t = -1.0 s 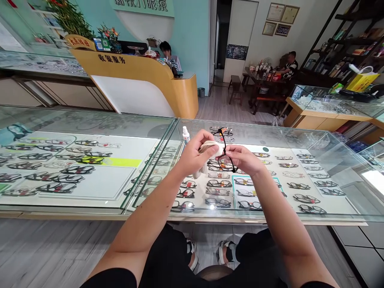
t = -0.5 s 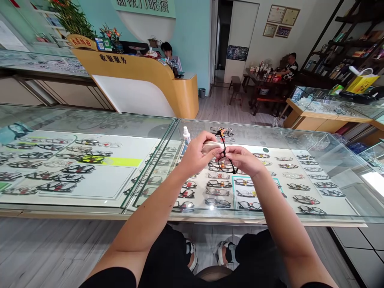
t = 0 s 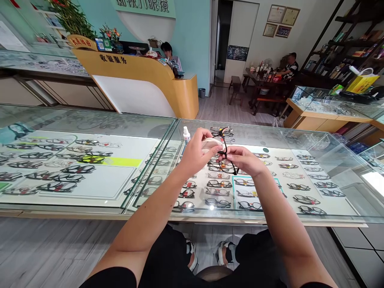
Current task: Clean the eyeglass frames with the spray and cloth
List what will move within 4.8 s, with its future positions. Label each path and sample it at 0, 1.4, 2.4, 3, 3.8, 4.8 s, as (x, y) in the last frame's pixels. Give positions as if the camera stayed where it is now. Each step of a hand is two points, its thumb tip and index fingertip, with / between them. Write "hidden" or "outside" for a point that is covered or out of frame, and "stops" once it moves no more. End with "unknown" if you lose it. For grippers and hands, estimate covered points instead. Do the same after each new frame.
black-framed eyeglasses: (226, 154) (213, 179) (216, 242) (219, 234) (220, 245) (224, 231)
beige cleaning cloth: (211, 146) (196, 185) (204, 223) (198, 216) (205, 225) (209, 214)
left hand: (220, 147)/(211, 140) (206, 168)/(175, 183) (203, 203)/(212, 215) (186, 196)/(200, 187) (212, 226)/(213, 210) (216, 233)/(213, 208)
right hand: (227, 156)/(225, 158) (213, 184)/(214, 183) (214, 256)/(216, 239) (218, 248)/(220, 234) (221, 253)/(222, 240) (225, 241)/(221, 228)

